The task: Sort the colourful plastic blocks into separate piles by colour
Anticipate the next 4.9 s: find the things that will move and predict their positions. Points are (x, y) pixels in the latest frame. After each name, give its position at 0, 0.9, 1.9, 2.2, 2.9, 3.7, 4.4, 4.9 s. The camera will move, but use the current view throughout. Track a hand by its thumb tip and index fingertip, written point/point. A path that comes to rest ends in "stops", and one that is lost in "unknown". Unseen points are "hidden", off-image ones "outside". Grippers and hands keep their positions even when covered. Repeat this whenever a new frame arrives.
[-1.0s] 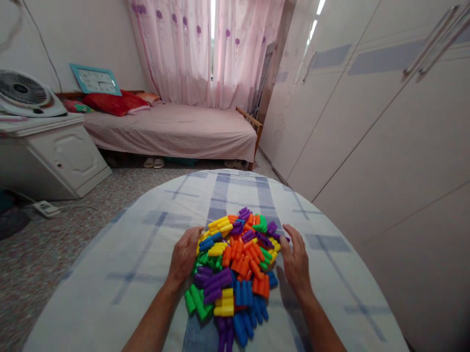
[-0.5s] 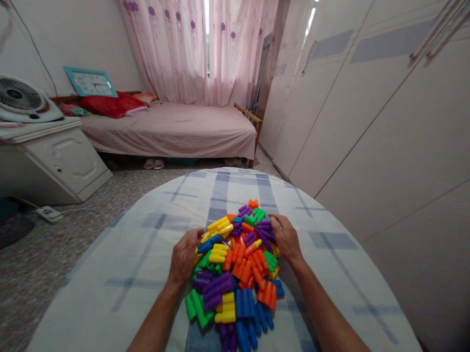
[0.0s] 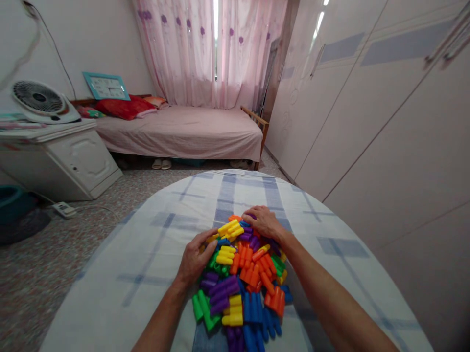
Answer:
blue plastic block: (222, 242) (222, 242) (176, 231) (175, 235) (172, 244) stops
blue plastic block: hidden hidden hidden hidden (244, 223) (178, 230) (178, 234) (178, 234)
left hand: (216, 242)/(218, 231) (201, 231)/(208, 230) (183, 233)/(180, 227) (192, 234)/(194, 229) (246, 226)/(243, 222) (178, 232)/(174, 229) (211, 248)/(219, 240) (205, 253)/(213, 237)
right hand: (244, 215)/(244, 217) (303, 234)/(295, 229) (295, 236)/(289, 231) stops

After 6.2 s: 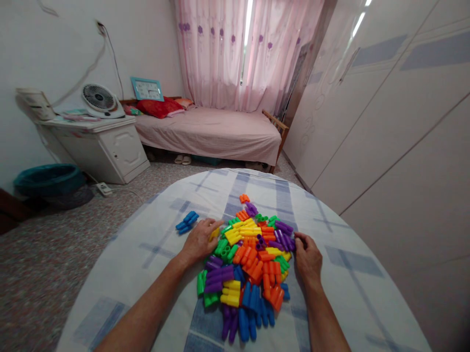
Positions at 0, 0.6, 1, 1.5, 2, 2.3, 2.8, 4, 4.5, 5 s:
yellow plastic block: (214, 234) (189, 260) (188, 263) (184, 273) (165, 285) stops
yellow plastic block: (233, 237) (233, 237) (233, 237) (233, 237) (234, 234) (202, 233) hidden (181, 262) stops
long yellow plastic block: (250, 230) (250, 230) (250, 230) (250, 230) (250, 230) (250, 230) (250, 230) (182, 243) (190, 250) (191, 251)
left hand: (215, 237)/(224, 226) (194, 258)/(197, 256) (194, 285)/(199, 268) (194, 275)/(194, 262) (237, 239)/(236, 234) (203, 235)/(209, 228) (218, 244)/(222, 236) (179, 248)/(183, 238) (192, 249)/(195, 239) (215, 238)/(217, 229)

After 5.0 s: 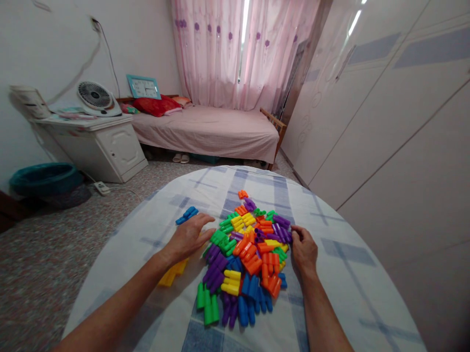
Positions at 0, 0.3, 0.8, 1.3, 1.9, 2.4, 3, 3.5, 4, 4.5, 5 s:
pile of colourful plastic blocks: (245, 256) (245, 256) (249, 254) (256, 243) stops
blue plastic block: (184, 218) (184, 218) (184, 218) (184, 218) (184, 218) (184, 218) (190, 217) (198, 204) (191, 211) (191, 211) hidden
blue plastic block: (191, 212) (191, 212) (191, 212) (191, 212) (191, 212) (191, 212) (193, 210) (198, 200) (198, 204) (198, 204) hidden
blue plastic block: hidden hidden hidden (245, 239) (246, 239) (236, 228) (188, 212) (196, 201) (194, 201) (194, 201) hidden
blue plastic block: hidden hidden hidden hidden hidden (245, 239) (245, 239) (245, 239) (245, 235) (245, 231) (203, 198)
left hand: (215, 231)/(217, 223) (204, 246)/(207, 234) (243, 306)/(237, 252) (257, 266)/(245, 226) (246, 245)/(245, 238) (236, 231)/(239, 220) (195, 222)/(196, 202) (205, 206)/(200, 190) (244, 239)/(243, 237) (240, 232)/(242, 229) (200, 199)/(200, 196)

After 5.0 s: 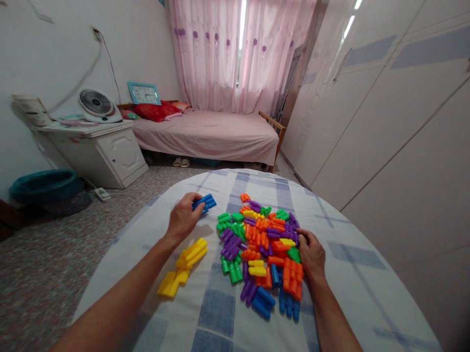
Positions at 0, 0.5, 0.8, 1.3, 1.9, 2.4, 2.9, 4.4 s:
blue plastic block: (205, 202) (194, 206) stops
blue plastic block: (263, 302) (263, 302) (263, 302) (271, 305) (189, 211) (192, 215) stops
left hand: (202, 204)/(202, 200) (192, 210)/(191, 204) (263, 301)/(270, 290) (268, 311)/(271, 295) (192, 211)/(189, 202) (236, 230)/(228, 219) (226, 215)/(228, 212) (228, 216)/(234, 216)
right hand: (302, 236)/(296, 231) (302, 236)/(296, 232) (302, 236)/(296, 231) (301, 236)/(296, 232) (301, 236)/(296, 231) (302, 236)/(296, 231) (302, 235)/(296, 232) (249, 196)/(253, 192)

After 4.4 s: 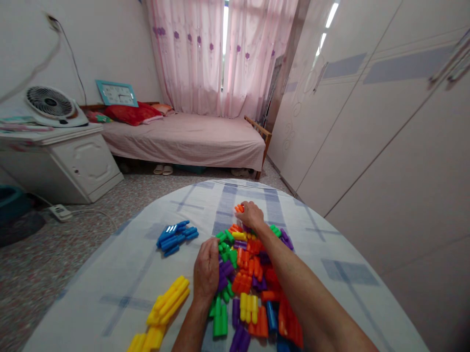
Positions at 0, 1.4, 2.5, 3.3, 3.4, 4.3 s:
small orange plastic block: (240, 208) (252, 208) stops
purple plastic block: hidden (304, 228) (309, 238) (299, 227) stops
purple plastic block: (292, 259) (292, 259) (292, 259) (288, 256) (291, 252) (292, 241)
right hand: (238, 212)/(242, 207) (302, 230)/(303, 227) (304, 241)/(303, 236) (287, 263)/(283, 252) (290, 259)/(284, 246) (290, 263)/(286, 256)

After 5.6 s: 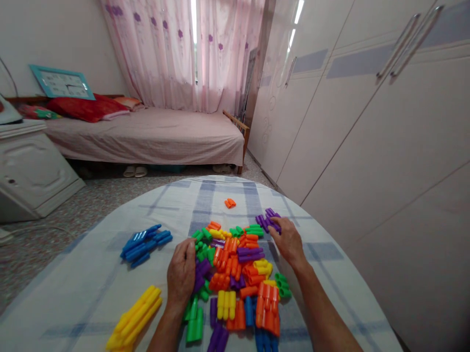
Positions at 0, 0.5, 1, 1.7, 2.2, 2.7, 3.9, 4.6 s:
purple plastic block: (256, 252) (262, 247) (279, 239) (279, 238) (279, 238) (272, 226) (273, 228) hidden
green plastic block: (255, 230) (255, 230) (255, 230) (277, 223) (294, 259) stops
green plastic block: (236, 232) (236, 232) (236, 232) (236, 232) (236, 232) (236, 232) (288, 243) (288, 242)
right hand: (271, 227)/(271, 222) (269, 248)/(266, 246) (279, 231)/(275, 228) (283, 234)/(278, 221) (291, 250)/(293, 233) (270, 231)/(275, 213) (293, 248)/(290, 242) (255, 232)/(251, 223)

